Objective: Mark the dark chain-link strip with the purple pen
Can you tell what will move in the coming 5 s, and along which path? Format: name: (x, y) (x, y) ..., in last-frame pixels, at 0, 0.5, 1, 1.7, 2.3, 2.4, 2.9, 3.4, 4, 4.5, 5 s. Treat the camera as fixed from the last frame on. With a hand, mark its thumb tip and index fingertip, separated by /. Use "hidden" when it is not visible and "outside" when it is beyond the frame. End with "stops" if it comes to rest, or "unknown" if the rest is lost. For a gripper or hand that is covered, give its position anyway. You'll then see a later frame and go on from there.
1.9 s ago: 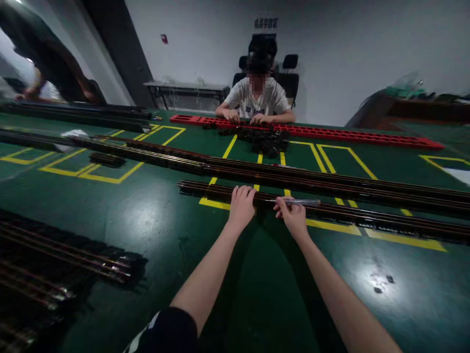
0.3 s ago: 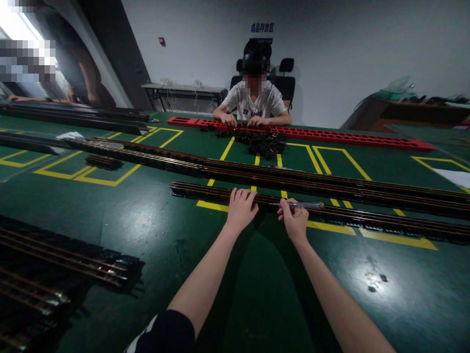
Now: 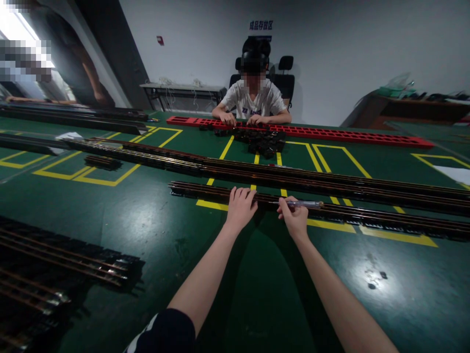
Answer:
dark chain-link strip: (337, 213) (337, 212) (336, 212) (337, 212) (334, 213) (331, 212) (320, 210) stops

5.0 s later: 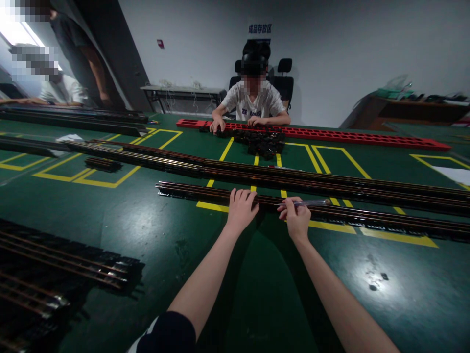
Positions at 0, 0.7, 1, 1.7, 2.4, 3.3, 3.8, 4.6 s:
dark chain-link strip: (319, 211) (317, 211) (313, 210) (303, 208) (303, 209) (303, 209) (297, 208) (285, 205)
left hand: (257, 203)/(256, 195) (254, 201)/(258, 193) (250, 202)/(258, 194) (244, 201)/(254, 193) (258, 204)/(256, 194) (256, 202)/(256, 195) (250, 202)/(257, 194) (241, 200)/(249, 192)

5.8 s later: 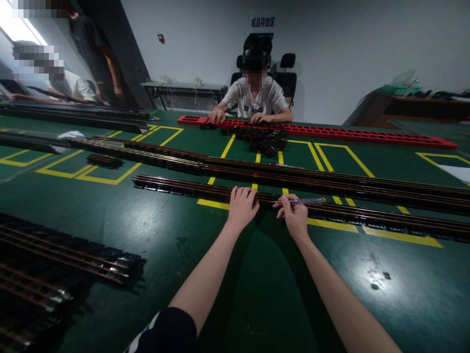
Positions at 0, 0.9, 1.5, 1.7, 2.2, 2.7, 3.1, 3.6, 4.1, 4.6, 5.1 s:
dark chain-link strip: (285, 203) (285, 203) (278, 202) (273, 201) stops
left hand: (257, 200)/(257, 192) (255, 200)/(258, 191) (249, 200)/(256, 190) (247, 200)/(254, 191) (245, 199)/(254, 190) (259, 202)/(258, 192) stops

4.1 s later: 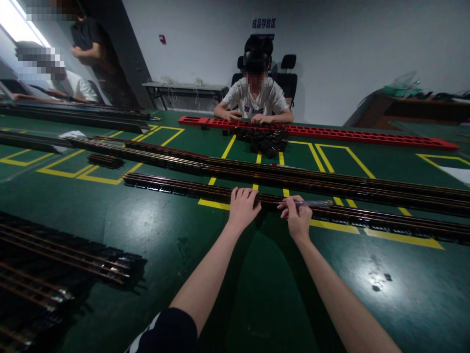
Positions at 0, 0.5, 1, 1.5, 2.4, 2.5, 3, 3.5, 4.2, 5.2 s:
dark chain-link strip: (272, 202) (272, 202) (272, 202) (268, 201) (259, 200) (259, 200) (259, 200) (259, 200) (259, 200) (255, 199)
left hand: (259, 201)/(258, 193) (259, 201)/(258, 194) (258, 201)/(258, 194) (252, 200)/(260, 193) (246, 198)/(254, 191) (245, 199)/(254, 191) (254, 201)/(260, 192) (260, 202)/(260, 193) (259, 202)/(258, 194) (253, 200)/(259, 193)

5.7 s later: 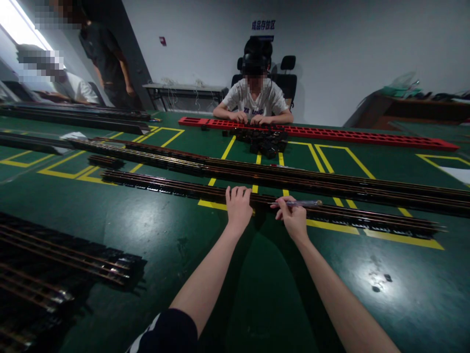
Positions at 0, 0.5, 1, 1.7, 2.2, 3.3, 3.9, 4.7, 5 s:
purple pen: (298, 203) (304, 203) (304, 204) (307, 202) (306, 201) (308, 206) (307, 210) (316, 209) (316, 208)
left hand: (245, 199)/(252, 192) (255, 202)/(260, 194) (258, 203)/(260, 192) (259, 201)/(259, 193) (258, 200)/(260, 193) (258, 201)/(265, 194) (270, 206)/(266, 192) (274, 205)/(265, 197) (275, 206)/(266, 196)
right hand: (278, 198)/(276, 203) (283, 196)/(282, 204) (283, 197)/(281, 204) (287, 195)/(284, 204) (287, 194)/(283, 203) (286, 203)/(283, 205) (287, 205)/(284, 207) (295, 204)/(293, 210) (296, 204)/(294, 213)

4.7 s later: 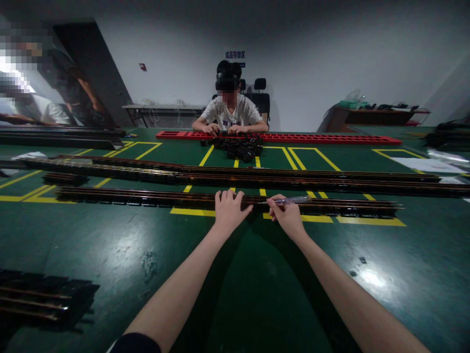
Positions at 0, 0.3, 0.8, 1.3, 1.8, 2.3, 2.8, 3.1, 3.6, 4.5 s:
dark chain-link strip: (229, 203) (229, 203) (228, 202) (229, 202) (229, 202) (228, 203) (228, 202) (228, 203) (225, 202) (216, 201)
left hand: (251, 204)/(242, 197) (252, 205)/(243, 196) (248, 203)/(247, 194) (248, 202)/(247, 195) (248, 202)/(246, 195) (248, 202)/(247, 195) (248, 202)/(247, 195) (248, 202)/(247, 195) (245, 202)/(248, 195) (237, 202)/(247, 194)

